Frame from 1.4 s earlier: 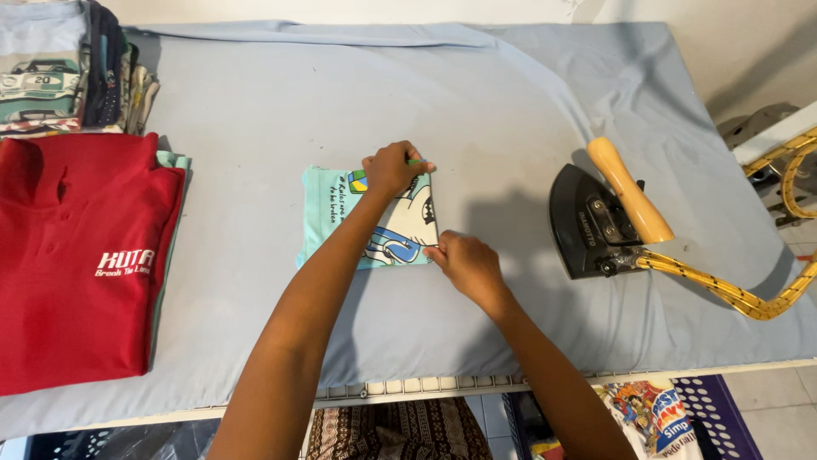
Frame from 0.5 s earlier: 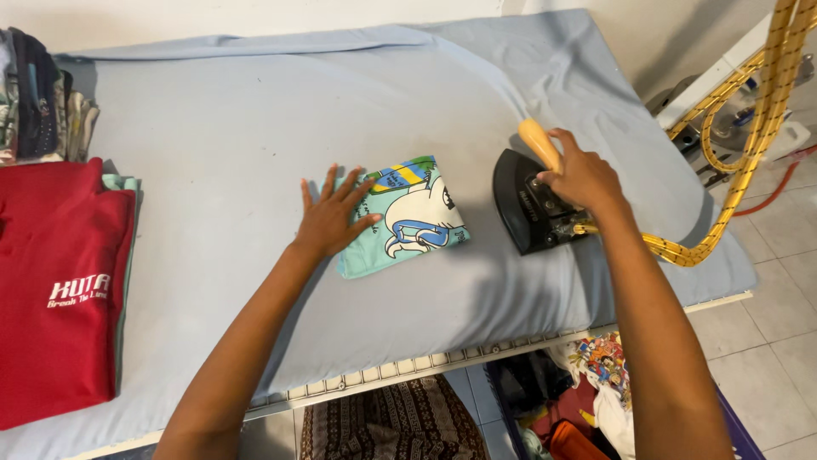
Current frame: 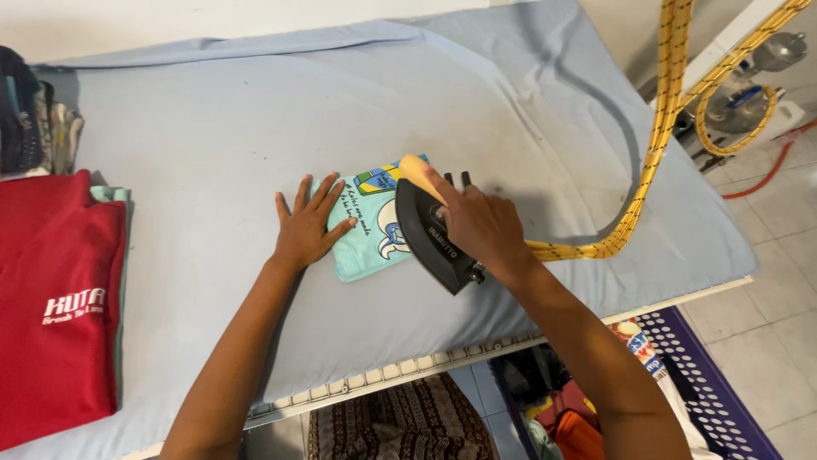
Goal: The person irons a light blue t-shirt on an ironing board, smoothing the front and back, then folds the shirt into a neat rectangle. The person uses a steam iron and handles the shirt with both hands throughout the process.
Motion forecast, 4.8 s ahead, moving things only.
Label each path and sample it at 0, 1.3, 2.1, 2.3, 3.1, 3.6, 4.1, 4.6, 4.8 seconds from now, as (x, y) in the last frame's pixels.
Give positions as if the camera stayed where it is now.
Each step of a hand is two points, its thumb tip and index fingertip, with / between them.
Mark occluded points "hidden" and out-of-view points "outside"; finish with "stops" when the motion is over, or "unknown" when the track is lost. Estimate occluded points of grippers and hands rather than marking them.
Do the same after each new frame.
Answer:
black steam iron with wooden handle: (442, 227) (398, 208) (393, 222) (400, 245) (461, 206) (462, 240) (464, 193) (455, 197) (452, 190)
left hand: (353, 223)/(337, 183) (330, 188)/(321, 194) (324, 189)/(319, 199) (324, 191)/(317, 199) (390, 219)/(366, 188) (390, 222)/(365, 189) (389, 227)/(361, 189) (373, 245)/(349, 195) (374, 243)/(345, 192)
right hand: (445, 211)/(434, 162) (401, 193)/(376, 146) (403, 212)/(352, 171) (415, 235)/(359, 199) (473, 185)/(461, 134) (475, 219)/(441, 179) (473, 171)/(460, 119) (472, 176)/(463, 139) (466, 172)/(469, 157)

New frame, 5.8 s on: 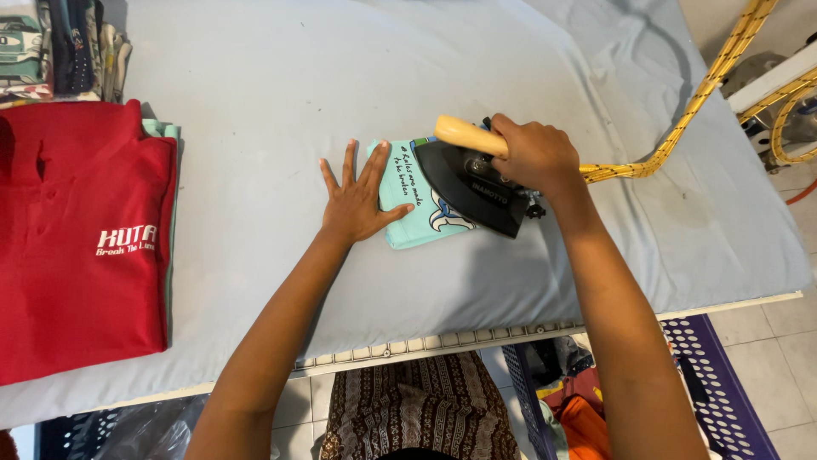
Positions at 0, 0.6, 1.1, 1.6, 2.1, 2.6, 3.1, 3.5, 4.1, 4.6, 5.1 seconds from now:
light blue printed t-shirt: (424, 194) (424, 194) (424, 194) (424, 194) (424, 194) (424, 194) (451, 184) (474, 72) (430, 140) stops
black steam iron with wooden handle: (475, 179) (455, 178) (444, 186) (457, 235) (522, 217) (595, 205) (621, 196) (621, 196) (621, 196) (537, 205) (431, 152)
left hand: (415, 211)/(383, 145) (414, 205)/(370, 140) (370, 169)/(346, 130) (377, 174)/(369, 143) (414, 210)/(387, 153) (405, 157)/(392, 137) (470, 145)/(464, 126) (442, 14)/outside (371, 182)/(350, 176) (386, 178)/(367, 188) (380, 183)/(367, 195)
right hand: (499, 160)/(501, 139) (472, 157)/(465, 133) (458, 160)/(448, 136) (471, 219)/(458, 195) (540, 194)/(550, 180) (614, 178)/(631, 161) (494, 206)/(511, 200) (528, 77)/(539, 68) (555, 179)/(572, 153) (534, 174)/(557, 159) (431, 112)/(440, 109)

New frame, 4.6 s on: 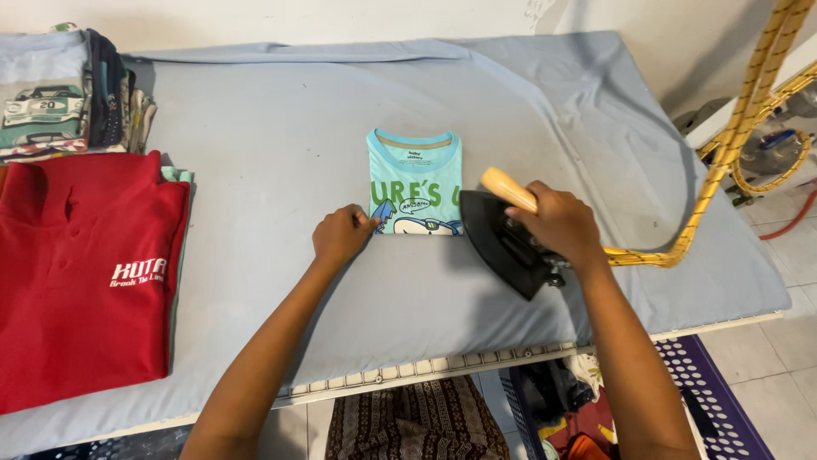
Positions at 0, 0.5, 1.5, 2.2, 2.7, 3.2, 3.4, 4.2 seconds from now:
black steam iron with wooden handle: (511, 236) (414, 194) (468, 212) (482, 234) (490, 203) (476, 217) (467, 198) (423, 192)
left hand: (379, 220)/(362, 230) (374, 225)/(362, 236) (370, 230)/(360, 237) (418, 199)/(397, 162) (417, 203)/(395, 168) (397, 207)/(381, 175) (388, 205)/(377, 185) (379, 220)/(369, 204)
right hand: (509, 210)/(529, 196) (416, 161)/(423, 158) (478, 175)/(480, 176) (496, 202)/(500, 202) (504, 175)/(507, 170) (485, 192)/(495, 185) (476, 177)/(483, 167) (422, 167)/(432, 155)

